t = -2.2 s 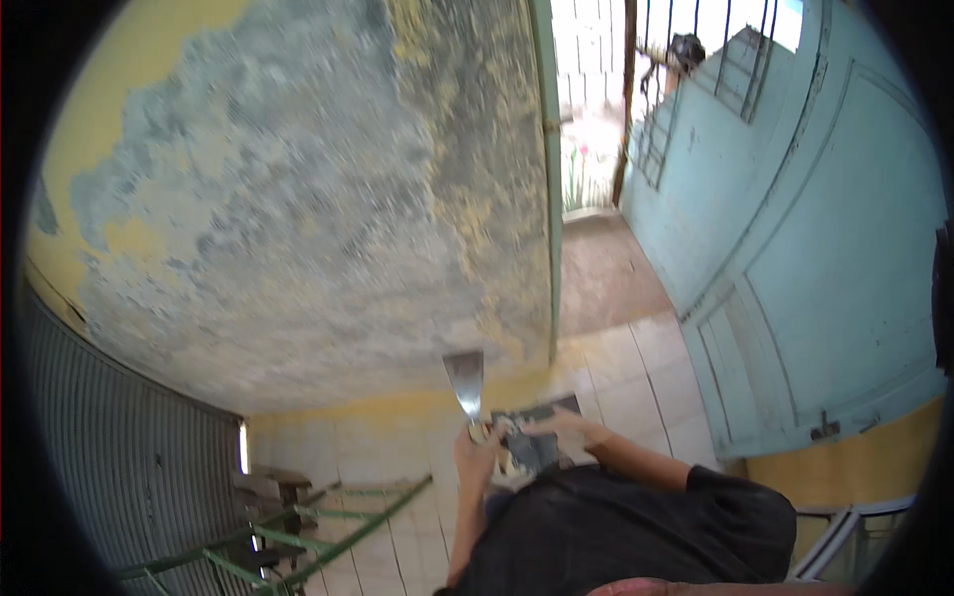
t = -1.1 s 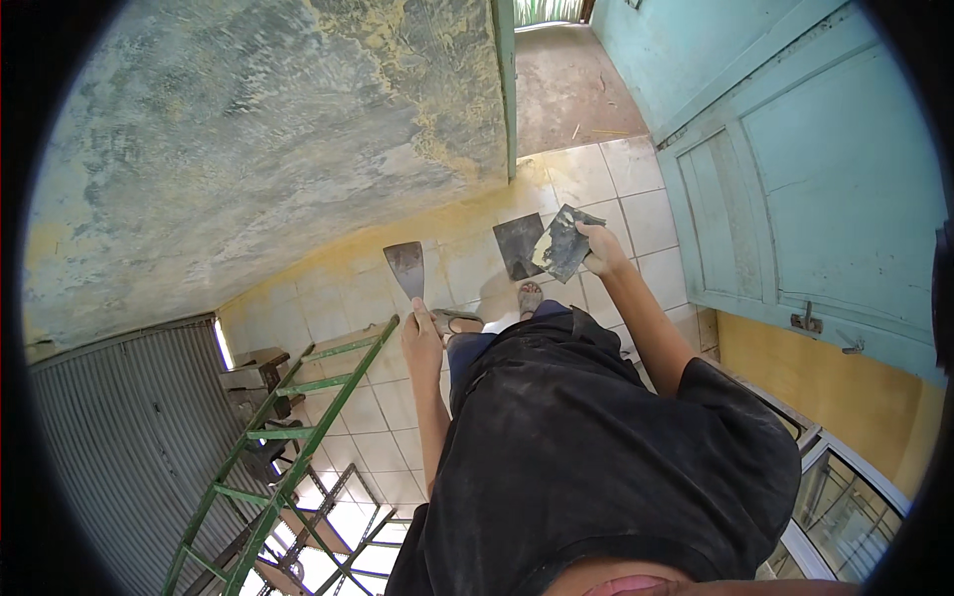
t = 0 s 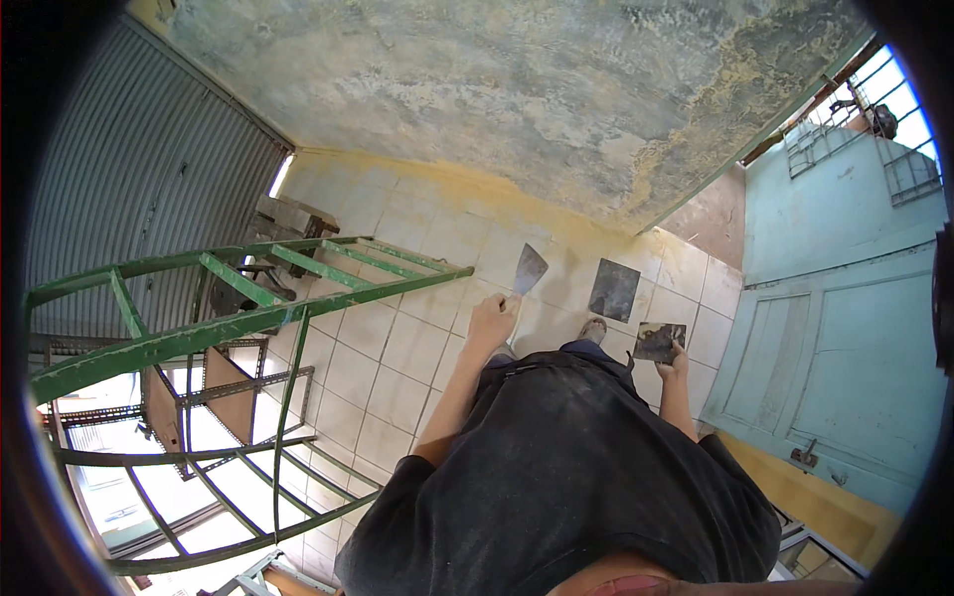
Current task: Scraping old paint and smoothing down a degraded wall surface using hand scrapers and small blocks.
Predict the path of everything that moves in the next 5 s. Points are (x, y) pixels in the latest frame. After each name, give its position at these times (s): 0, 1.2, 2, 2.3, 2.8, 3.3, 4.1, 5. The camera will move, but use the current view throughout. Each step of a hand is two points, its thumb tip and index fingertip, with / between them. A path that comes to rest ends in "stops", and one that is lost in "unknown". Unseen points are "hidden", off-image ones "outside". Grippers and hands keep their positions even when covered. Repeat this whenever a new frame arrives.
metal scraper with handle: (525, 280) (488, 302) (484, 301) (495, 304) (503, 261) (492, 254) hidden (557, 196)
square putty-stained blade: (657, 343) (658, 368) (580, 306) (547, 308) (529, 283) (519, 275) (509, 283) (411, 275)
left hand: (518, 296)/(505, 312) (491, 323)/(472, 328) (484, 308)/(468, 314) (497, 315)/(484, 308) (513, 292)/(502, 282) (502, 281)/(495, 276) (481, 281)/(494, 280) (403, 270)/(397, 275)
right hand: (674, 340)/(670, 334) (671, 368)/(670, 365) (602, 292)/(596, 290) (567, 291)/(560, 284) (545, 261)/(537, 255) (530, 258)/(520, 255) (519, 271)/(496, 271) (555, 194)/(546, 201)

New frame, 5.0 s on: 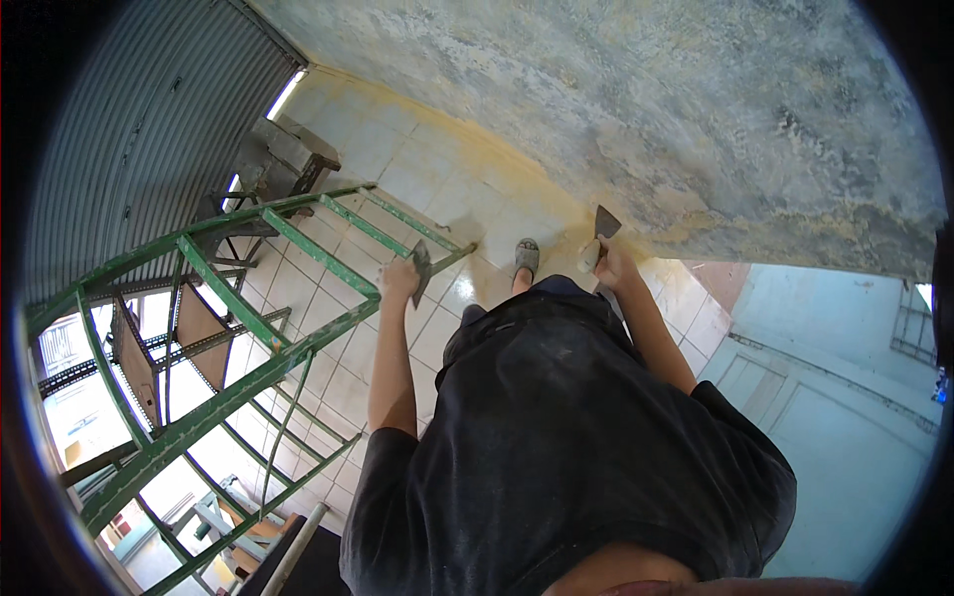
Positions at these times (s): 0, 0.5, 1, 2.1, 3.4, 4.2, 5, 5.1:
metal scraper with handle: (601, 235) (610, 203) (623, 213) (592, 201) (507, 144) (567, 152) (551, 153) (541, 150)
square putty-stained blade: (420, 273) (407, 320) (419, 354) hidden (365, 247) (404, 270) (484, 344) (492, 358)
left hand: (413, 267)/(403, 268) (396, 309)/(392, 300) (408, 338)/(403, 329) (443, 352)/(439, 350) (356, 254)/(357, 264) (398, 282)/(402, 295) (476, 357)/(478, 367) (487, 371)/(488, 377)
right hand: (600, 232)/(588, 236) (611, 202)/(607, 211) (625, 215)/(620, 224) (595, 202)/(591, 212) (511, 145)/(512, 155) (573, 155)/(573, 165) (558, 156)/(561, 164) (550, 152)/(555, 160)

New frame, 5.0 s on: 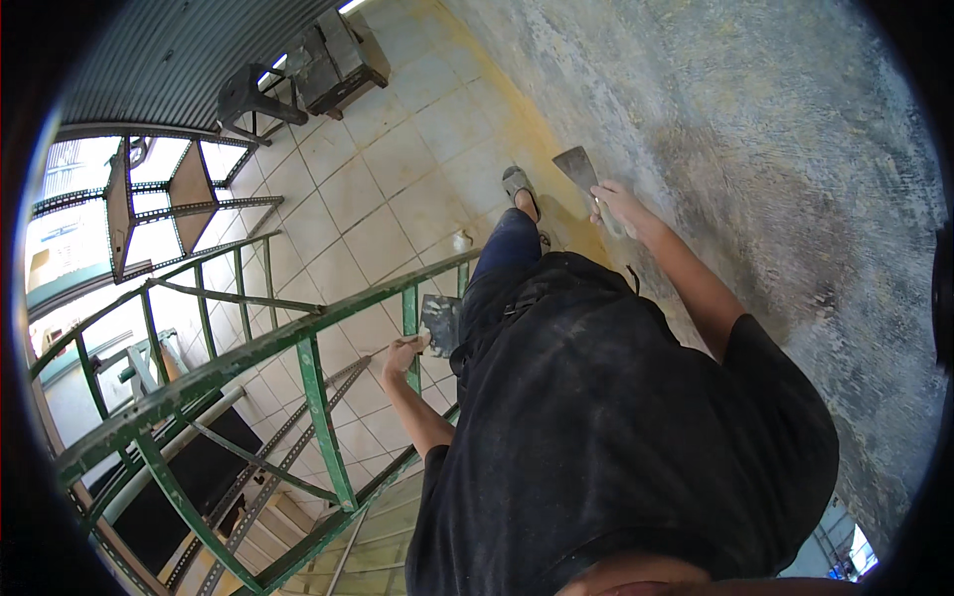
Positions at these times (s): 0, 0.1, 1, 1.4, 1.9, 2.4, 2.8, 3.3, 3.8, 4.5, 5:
metal scraper with handle: (586, 182) (578, 174) (545, 137) (535, 97) (486, 81) (373, 48) (370, 68) (338, 147) (326, 218) (330, 196) (321, 176)
square putty-stained blade: (440, 325) (442, 340) (376, 241) (308, 126) (259, 98) (218, 73) (221, 52) (231, 40) (238, 49) (232, 50) (223, 55)
left hand: (427, 335)/(426, 343) (432, 352)/(430, 355) (361, 260)/(359, 265) (297, 138)/(295, 149) (254, 110)/(251, 121) (212, 79)/(209, 90) (215, 55)/(213, 59) (222, 43)/(222, 46) (230, 48)/(231, 49) (223, 50)/(226, 50) (216, 55)/(216, 57)
right hand: (591, 188)/(590, 197) (585, 180)/(586, 190) (550, 142)/(550, 152) (539, 99)/(535, 107) (484, 86)/(484, 91) (371, 51)/(372, 57) (367, 69)/(364, 75) (335, 147)/(331, 150) (322, 220)/(316, 220) (323, 200)/(319, 203) (315, 182)/(310, 186)

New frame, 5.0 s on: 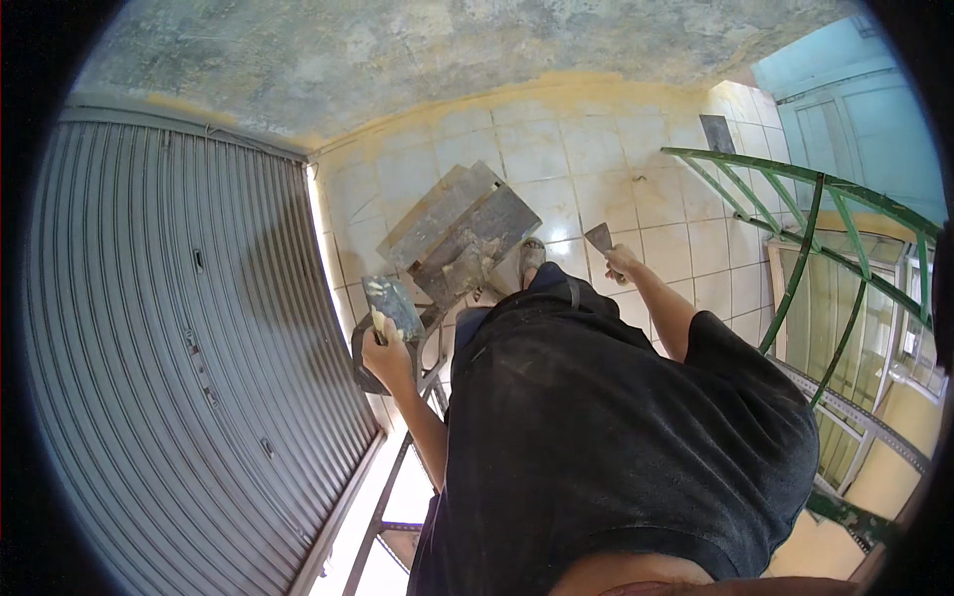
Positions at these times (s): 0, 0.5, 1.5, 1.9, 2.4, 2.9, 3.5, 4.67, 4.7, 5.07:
metal scraper with handle: (604, 244) (607, 294) (603, 233) (632, 310) (617, 307) (576, 313) (561, 342) (664, 221) (667, 219) (678, 155)
square putty-stained blade: (392, 310) (350, 315) (363, 325) (401, 235) (459, 151) (427, 114) (451, 95) (581, 106) (585, 104) (626, 74)
left hand: (386, 320)/(382, 327) (343, 322)/(344, 332) (355, 332)/(357, 331) (392, 243)/(390, 248) (452, 154)/(440, 158) (417, 115)/(410, 117) (441, 94)/(434, 100) (572, 101)/(559, 102) (578, 100)/(564, 101) (618, 71)/(605, 69)
right hand: (607, 254)/(608, 261) (610, 305)/(610, 312) (606, 246)/(610, 252) (632, 322)/(627, 326) (616, 317)/(610, 323) (567, 317)/(565, 322) (552, 341)/(546, 346) (660, 222)/(654, 227) (664, 221)/(659, 226) (675, 158)/(671, 164)

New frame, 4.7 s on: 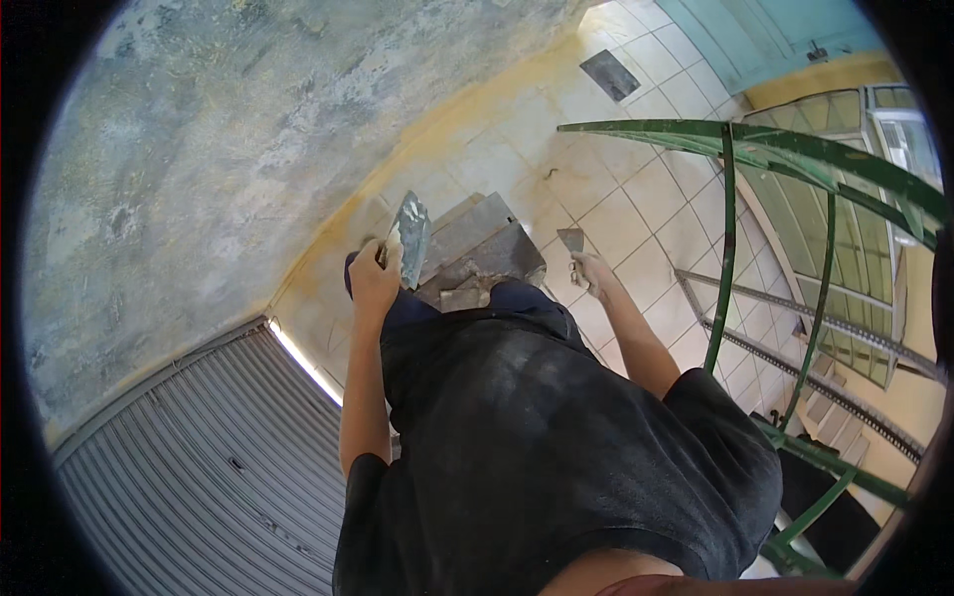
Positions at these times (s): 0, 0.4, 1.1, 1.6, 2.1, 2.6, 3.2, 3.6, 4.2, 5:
metal scraper with handle: (574, 249) (558, 169) (511, 168) (507, 140) (505, 122) (488, 123) (442, 139) (416, 146) (439, 129) (450, 138)
square putty-stained blade: (408, 240) (439, 150) (462, 163) (471, 157) (460, 176) (457, 191) (457, 194) (442, 194) (427, 218) (426, 254)
low wooden stool: (477, 250) (477, 250) (477, 250) (477, 250) (485, 225) (466, 213) stops
left hand: (397, 247)/(389, 251) (426, 161)/(416, 164) (461, 166)/(453, 169) (467, 157)/(462, 154) (463, 172)/(469, 166) (462, 179)/(467, 174) (456, 182)/(458, 174) (436, 186)/(446, 178) (416, 207)/(417, 208) (403, 257)/(397, 252)
right hand: (571, 252)/(568, 260) (555, 176)/(554, 185) (512, 174)/(514, 187) (511, 146)/(519, 156) (509, 126)/(520, 134) (492, 128)/(503, 137) (443, 145)/(455, 136) (424, 146)/(433, 142) (452, 137)/(455, 134) (467, 140)/(466, 136)

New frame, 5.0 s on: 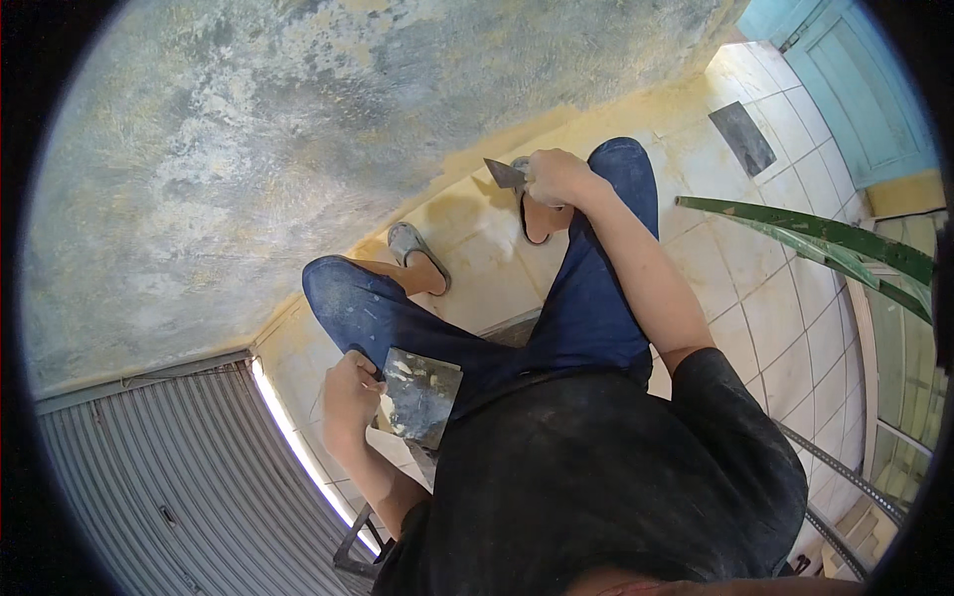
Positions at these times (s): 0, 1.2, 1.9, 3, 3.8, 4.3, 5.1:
metal scraper with handle: (513, 177) (469, 179) (486, 173) (492, 160) (478, 159) stops
left hand: (381, 386)/(371, 374) (475, 177)/(481, 184) (406, 101)/(397, 120) (329, 126)/(322, 142) (326, 126)/(323, 137) (330, 126)/(322, 140) (326, 122)/(318, 144)
right hand: (543, 187)/(544, 181) (466, 203)/(476, 193) (491, 182)/(497, 198) (499, 167)/(498, 176) (485, 166)/(486, 174) (490, 162)/(488, 167) (492, 169)/(491, 179)

